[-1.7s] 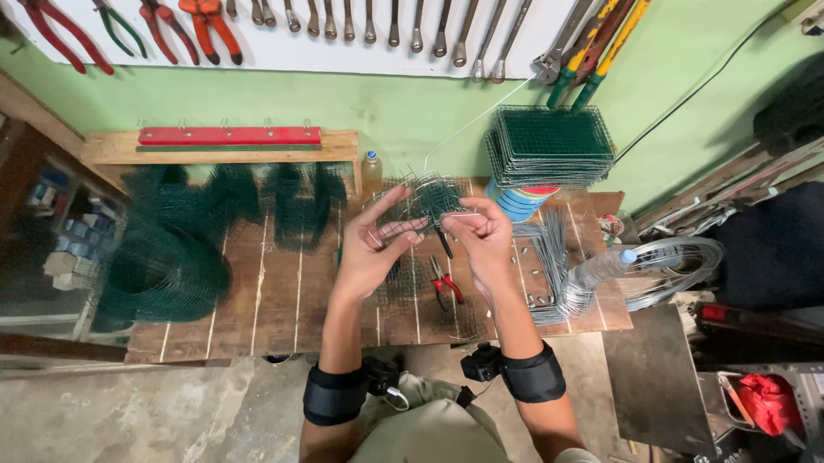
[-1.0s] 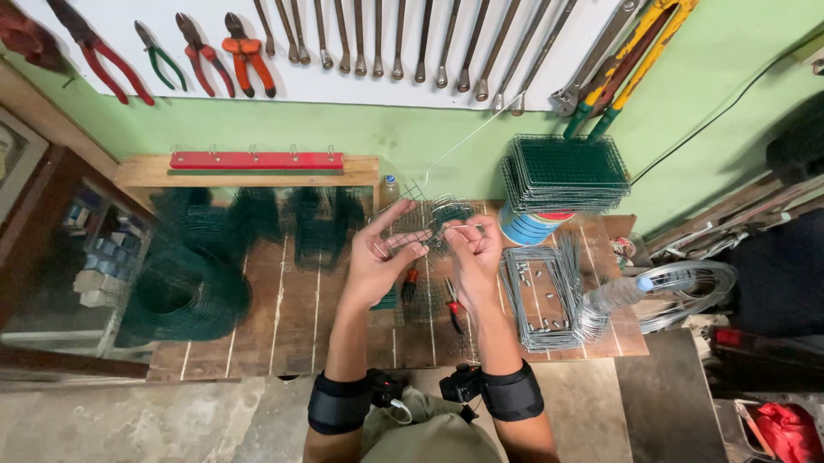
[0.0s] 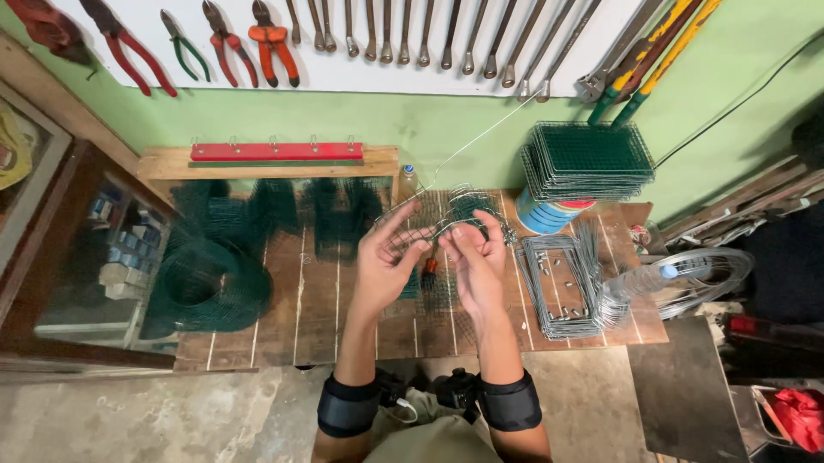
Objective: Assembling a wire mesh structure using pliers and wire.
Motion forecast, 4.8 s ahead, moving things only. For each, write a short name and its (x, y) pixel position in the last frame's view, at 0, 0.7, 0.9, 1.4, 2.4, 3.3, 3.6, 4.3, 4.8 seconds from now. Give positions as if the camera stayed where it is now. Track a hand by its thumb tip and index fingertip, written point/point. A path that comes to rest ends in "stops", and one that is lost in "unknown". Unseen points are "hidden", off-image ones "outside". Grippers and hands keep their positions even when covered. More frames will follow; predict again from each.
small wire mesh piece with bent wire frame: (417, 219) (409, 220) (406, 220) (402, 220) (395, 227) (391, 223) (391, 221) (412, 214) (418, 200)
red and black needle-nose pliers: (476, 303) (476, 303) (476, 303) (476, 303) (476, 303) (476, 303) (476, 303) (476, 303) (460, 290)
left hand: (421, 244)/(413, 202) (417, 239)/(402, 198) (415, 242)/(402, 199) (414, 247)/(398, 200) (410, 252)/(391, 199) (400, 248)/(375, 200) (403, 247)/(380, 200) (420, 240)/(400, 195) (428, 225)/(404, 183)
right hand: (460, 234)/(475, 211) (457, 230)/(469, 214) (455, 231)/(467, 214) (451, 230)/(459, 213) (446, 243)/(431, 226) (436, 221)/(457, 190) (436, 226)/(440, 208) (463, 223)/(469, 198) (451, 300)/(459, 290)

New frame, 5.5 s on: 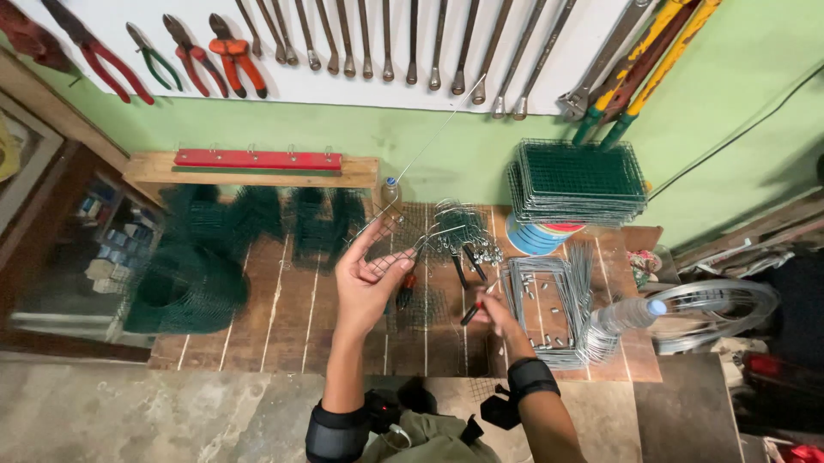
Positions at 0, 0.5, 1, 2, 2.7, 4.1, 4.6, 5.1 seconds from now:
small wire mesh piece with bent wire frame: (394, 235) (416, 236) (423, 240) (425, 246) (437, 248) (433, 247) stops
red and black needle-nose pliers: (479, 306) (503, 261) (490, 280) (488, 286) (492, 277) (466, 281) stops
left hand: (405, 263)/(382, 217) (429, 264)/(406, 219) (435, 266)/(414, 219) (434, 272)/(419, 227) (444, 280)/(424, 228) (435, 260)/(440, 245) (431, 266)/(442, 253) (435, 264)/(426, 238)
right hand: (477, 293)/(474, 292) (505, 243)/(490, 244) (473, 261)/(473, 259) (470, 261)/(470, 255) (471, 262)/(484, 252) (467, 251)/(452, 259) stops

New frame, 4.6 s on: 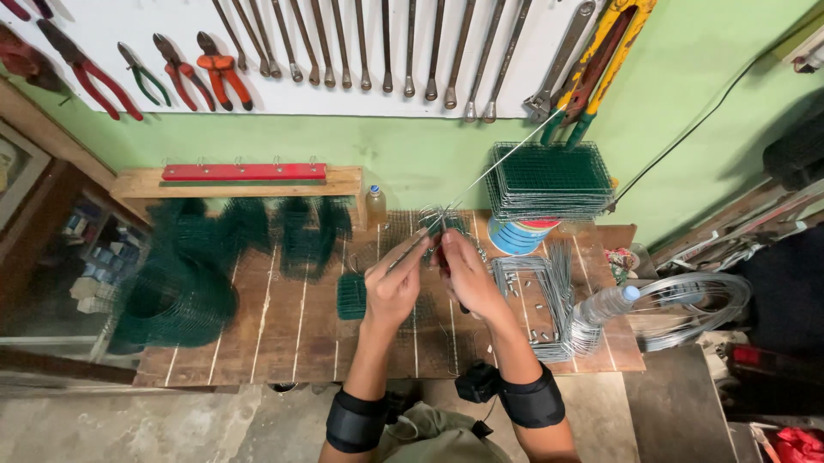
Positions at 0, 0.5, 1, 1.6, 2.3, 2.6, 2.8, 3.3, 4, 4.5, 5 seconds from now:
small wire mesh piece with bent wire frame: (417, 239) (413, 238) (402, 231) (409, 224) (413, 225) (413, 226) (411, 224) (422, 228) stops
red and black needle-nose pliers: (443, 250) (441, 248) (439, 245) (445, 247) (445, 251) (446, 253) (456, 253) (474, 252) (484, 247) (479, 242) (467, 243)
left hand: (415, 252)/(424, 237) (418, 249)/(408, 225) (414, 254)/(388, 214) (420, 253)/(392, 208) (424, 256)/(400, 209) (424, 254)/(402, 207) (419, 254)/(398, 207) (431, 258)/(407, 204) (436, 253)/(385, 193) (433, 250)/(382, 192) (436, 252)/(378, 191)
right hand: (448, 236)/(435, 251) (444, 235)/(435, 253) (442, 234)/(439, 254) (451, 232)/(436, 240) (457, 236)/(438, 248) (461, 235)/(437, 246) (472, 237)/(443, 240) (472, 244)/(458, 236) (467, 234)/(464, 238) (465, 228)/(461, 230) (457, 231)/(446, 238)

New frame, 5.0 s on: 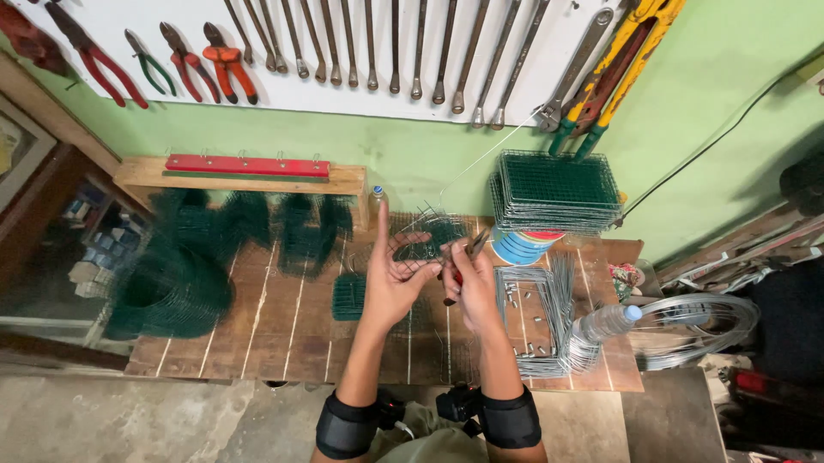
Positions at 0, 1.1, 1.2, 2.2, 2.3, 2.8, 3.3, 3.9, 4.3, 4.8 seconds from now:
small wire mesh piece with bent wire frame: (424, 239) (428, 238) (422, 226) (402, 222) (401, 223) (395, 229) (390, 220) (385, 226) (383, 227) (389, 231)
red and black needle-nose pliers: (466, 258) (481, 221) (491, 226) (457, 237) (457, 236) (450, 223) (446, 213) (441, 220) (442, 224) (447, 229)
left hand: (434, 266)/(379, 203) (404, 253)/(404, 241) (399, 246)/(399, 236) (393, 252)/(388, 249) (392, 255)/(385, 253) (397, 253)/(395, 250) (387, 245)/(386, 245) (386, 252)/(389, 248) (388, 254)/(391, 249) (392, 258)/(390, 257)
right hand: (457, 246)/(446, 252) (461, 219)/(457, 218) (468, 219)/(462, 213) (436, 228)/(432, 225) (434, 227)/(432, 225) (433, 206)/(428, 213) (426, 202)/(427, 213) (421, 209)/(413, 213) stops

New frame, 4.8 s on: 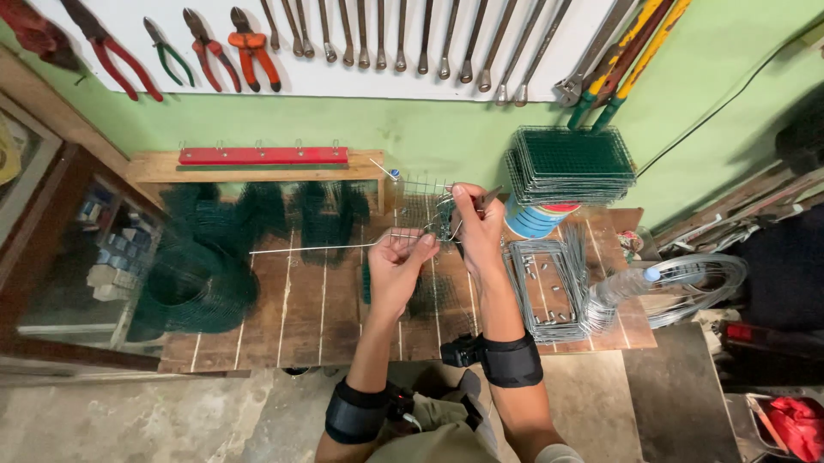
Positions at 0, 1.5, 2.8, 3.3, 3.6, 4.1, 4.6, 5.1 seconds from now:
small wire mesh piece with bent wire frame: (421, 211) (409, 204) (407, 196) (406, 193) (407, 192) (401, 197) (397, 199) (404, 201)
red and black needle-nose pliers: (482, 206) (473, 197) (461, 232) (466, 227) (468, 226) (457, 230) (449, 235) (471, 225)
left hand: (427, 238)/(423, 237) (412, 229)/(406, 228) (406, 226)/(398, 225) (408, 224)/(394, 220) (410, 223)/(393, 214) (404, 223)/(381, 209) (402, 223)/(380, 218) (398, 229)/(376, 213)
right hand: (458, 190)/(451, 192) (452, 186)/(441, 184) (432, 233)/(432, 221) (437, 235)/(434, 222) (435, 232)/(433, 217) (433, 232)/(428, 221) (420, 232)/(422, 222) (427, 228)/(442, 189)

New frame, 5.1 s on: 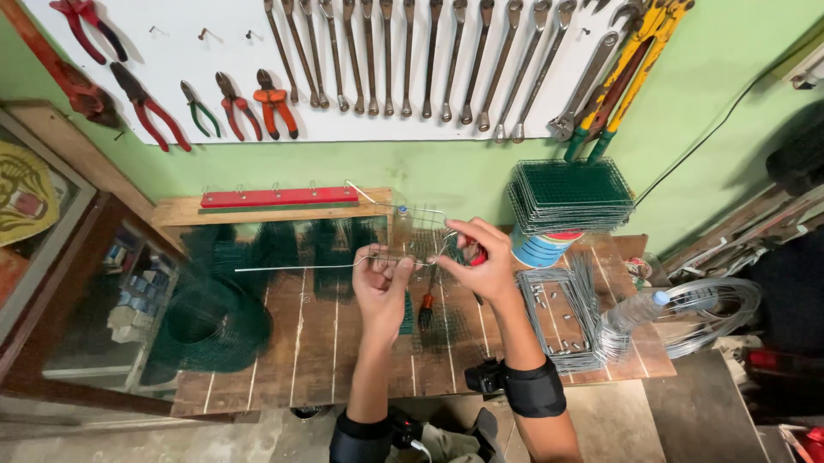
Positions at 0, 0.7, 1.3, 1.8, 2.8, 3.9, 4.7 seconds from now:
small wire mesh piece with bent wire frame: (412, 235) (423, 244) (417, 230) (418, 238) (416, 247) stops
red and black needle-nose pliers: (474, 255) (488, 245) (462, 263) (467, 266) (466, 273) (451, 287) (449, 289)
left hand: (407, 261)/(386, 247) (415, 262)/(399, 244) (418, 259)/(413, 241) (423, 264)/(415, 244) (432, 268)/(425, 255) (439, 264)/(423, 256) (440, 267)/(425, 259)
right hand: (434, 259)/(446, 223) (459, 237)/(457, 236) (444, 273)/(434, 257) (434, 274)/(439, 261) (448, 264)/(450, 264) (456, 272)/(443, 283) (457, 272)/(438, 277)

